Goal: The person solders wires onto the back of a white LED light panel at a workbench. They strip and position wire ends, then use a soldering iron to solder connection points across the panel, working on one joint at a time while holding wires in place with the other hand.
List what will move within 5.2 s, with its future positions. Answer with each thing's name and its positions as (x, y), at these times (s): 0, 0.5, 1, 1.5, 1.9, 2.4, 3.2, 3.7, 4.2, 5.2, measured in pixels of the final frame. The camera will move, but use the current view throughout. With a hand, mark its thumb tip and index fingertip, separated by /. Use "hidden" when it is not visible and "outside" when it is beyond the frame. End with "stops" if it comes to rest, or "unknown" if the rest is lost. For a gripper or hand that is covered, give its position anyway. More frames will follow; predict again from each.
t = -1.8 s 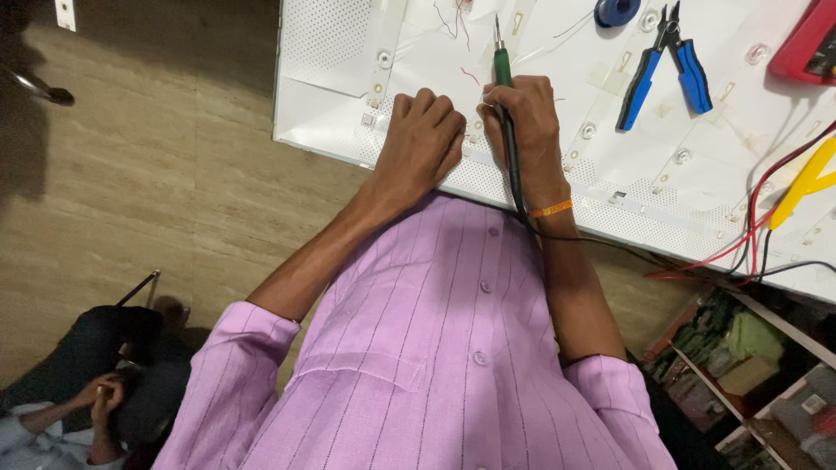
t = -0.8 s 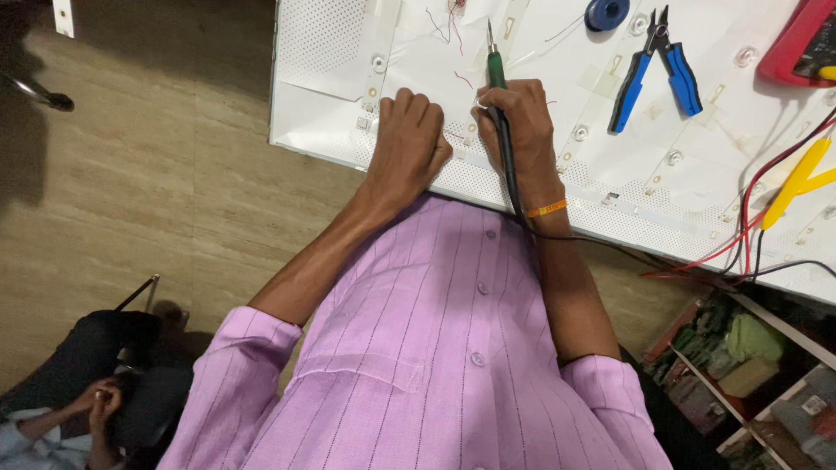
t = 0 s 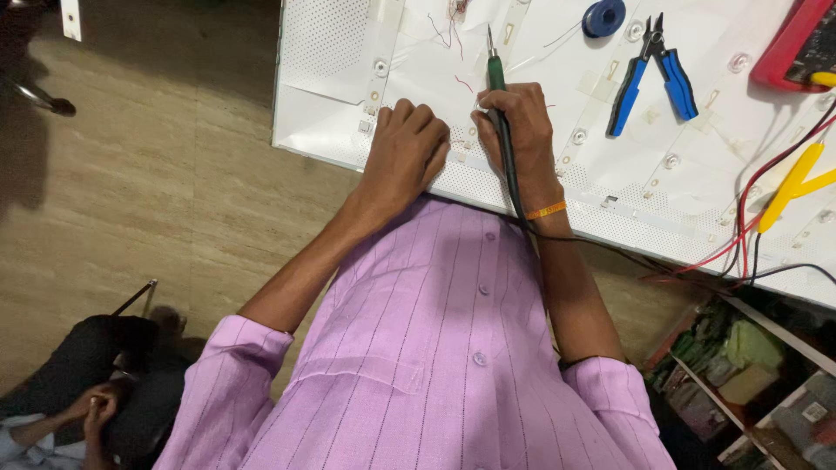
green and black soldering iron: (500, 110) (500, 109) (531, 110) (541, 117) (555, 152) (547, 154) (546, 151) (613, 142) (610, 185) (601, 165)
short red wire piece: (455, 138) (459, 140) (458, 141) (458, 141) (461, 140) (461, 141) (460, 142) (471, 134) (543, 182) (503, 167)
left hand: (448, 148)/(445, 137) (453, 160)/(450, 153) (442, 147)/(438, 140) (457, 157)/(452, 134) (454, 147)/(452, 137) (454, 147)/(452, 138) (455, 148)/(453, 139) (465, 139)/(458, 135) (535, 178)/(530, 186) (503, 164)/(503, 175)
right hand: (477, 112)/(485, 100) (478, 112)/(486, 99) (517, 115)/(519, 98) (527, 111)/(534, 99) (536, 153)/(539, 138) (520, 156)/(526, 139) (521, 146)/(526, 143) (598, 144)/(609, 122) (556, 186)/(600, 180) (565, 179)/(592, 168)

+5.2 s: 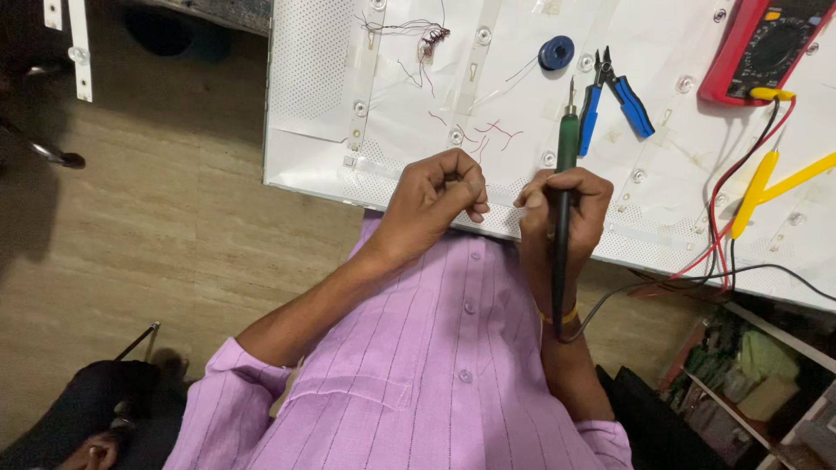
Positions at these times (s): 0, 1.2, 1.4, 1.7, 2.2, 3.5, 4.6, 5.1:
green and black soldering iron: (566, 180) (601, 250) (590, 241) (569, 227) (543, 174) (528, 175) outside outside
short red wire piece: (475, 187) (480, 186) (473, 183) (455, 189) (437, 165) (440, 171) (429, 181) (421, 182)
left hand: (476, 185)/(477, 194) (473, 191)/(470, 188) (465, 189)/(461, 185) (449, 180)/(444, 178) (432, 169)/(431, 161) (434, 176)/(433, 167) (424, 182)/(423, 171) (416, 188)/(415, 173)
right hand: (535, 196)/(557, 183) (579, 249)/(589, 251) (569, 240)/(579, 239) (554, 231)/(562, 215) (534, 173)/(530, 162) (511, 179)/(515, 167) outside outside

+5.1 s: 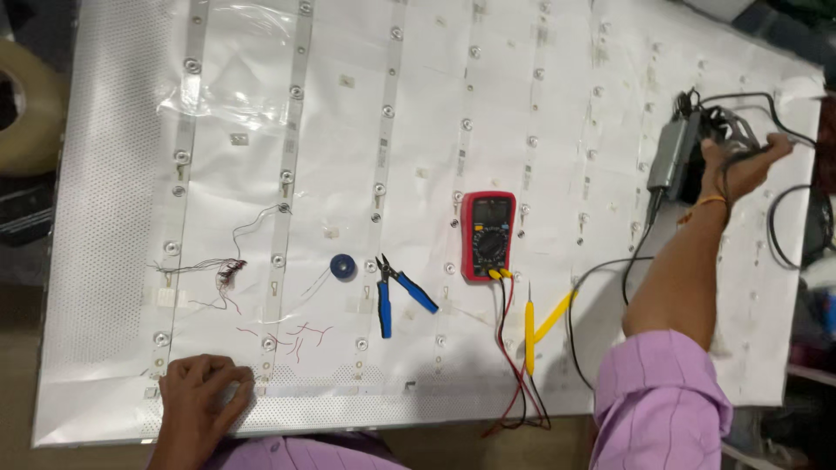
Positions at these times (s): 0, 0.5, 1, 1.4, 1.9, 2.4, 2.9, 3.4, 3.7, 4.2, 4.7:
green and black soldering iron: (738, 137) (738, 145) (817, 213) (635, 200) (628, 246) (581, 247) (594, 252) (543, 370) (350, 424) (357, 390) (348, 367)
black soldering iron stand: (705, 154) (705, 133) (741, 202) (591, 201) (582, 196) (582, 196) (582, 196) (582, 196) hidden hidden hidden
gray power supply box: (673, 155) (673, 155) (673, 155) (670, 166) (665, 180) (665, 180) (665, 180) (665, 180) hidden hidden hidden
right hand: (714, 123)/(791, 106) (700, 117)/(775, 105) (767, 161)/outside (605, 168)/(667, 181) (627, 225)/(648, 222) (583, 224)/(597, 216) (604, 238)/(602, 227) (541, 372)/(536, 345) (338, 411)/(346, 398) (331, 391)/(334, 377) (323, 376)/(326, 361)

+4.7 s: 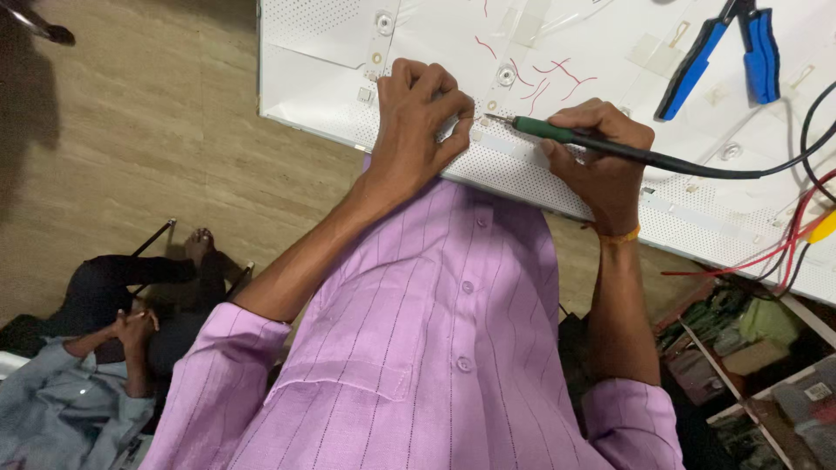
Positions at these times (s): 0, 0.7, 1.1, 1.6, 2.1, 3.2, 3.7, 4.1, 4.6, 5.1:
right hand: (542, 139)/(555, 121) (542, 141)/(550, 125) (541, 139)/(549, 123) (541, 140)/(551, 127) (540, 138)/(550, 128) (541, 140)/(552, 129) (541, 140)/(552, 129) (542, 140)/(551, 132) (546, 139)/(562, 124) (557, 135)/(576, 117)

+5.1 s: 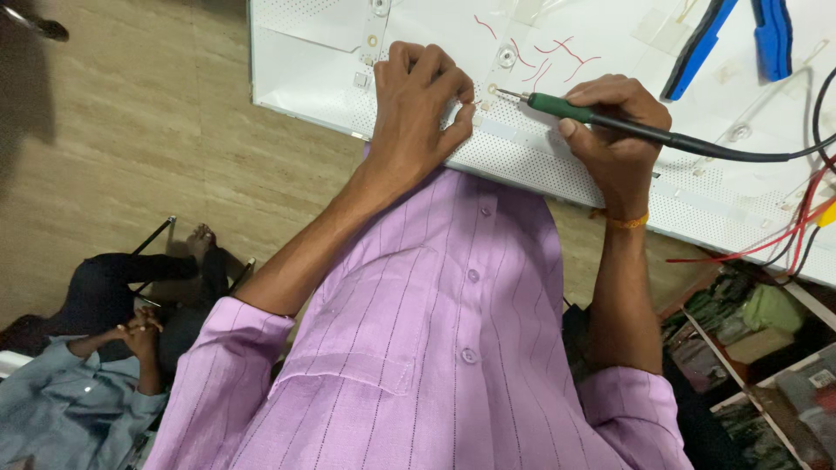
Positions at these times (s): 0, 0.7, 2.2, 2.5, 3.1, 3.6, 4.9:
green and black soldering iron: (596, 117) (652, 115) (570, 160) (570, 186) (573, 194) (570, 194) (585, 140)
short red wire piece: (485, 26) (485, 26) (522, 157) (534, 91) (570, 103) (563, 100) (546, 123)
left hand: (467, 110)/(464, 100) (463, 51)/(467, 29) (506, 157)/(514, 151) (511, 98)/(509, 99) (548, 99)/(553, 101) (547, 93)/(548, 100) (535, 128)/(521, 128)
right hand: (560, 119)/(580, 99) (645, 118)/(658, 97) (526, 151)/(558, 152) (558, 170)/(590, 135) (559, 171)/(590, 155) (558, 167)/(587, 149) (552, 120)/(573, 118)

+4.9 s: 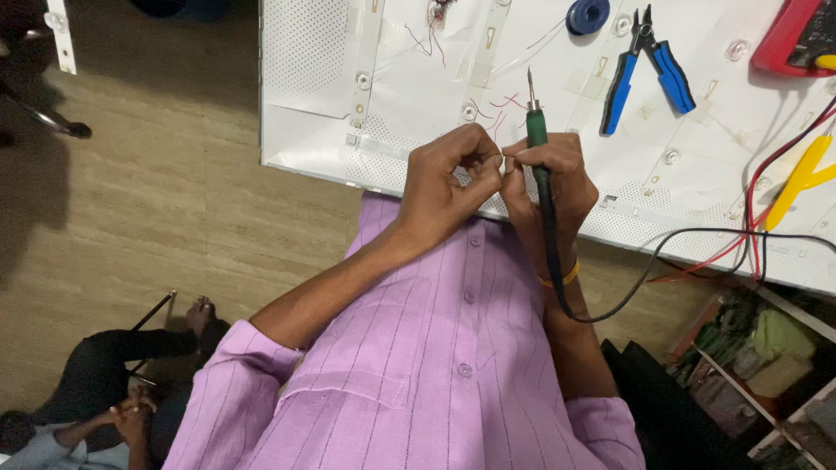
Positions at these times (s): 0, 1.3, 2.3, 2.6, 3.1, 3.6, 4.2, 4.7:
green and black soldering iron: (541, 170) (548, 198) (585, 275) (576, 209) (567, 133) (557, 134) stops
short red wire piece: (504, 157) (488, 174) (467, 133) (513, 66) (525, 50) stops
left hand: (499, 165)/(488, 166) (482, 171)/(470, 174) (462, 129)/(462, 141) (502, 74)/(497, 71) (515, 55)/(512, 51) (514, 58)/(508, 54) (517, 57)/(511, 53) (515, 50)/(508, 51)
right hand: (513, 157)/(527, 153) (530, 182)/(545, 181) (567, 267)/(582, 260) (565, 194)/(587, 173) (553, 120)/(574, 99) (542, 122)/(557, 102) stops

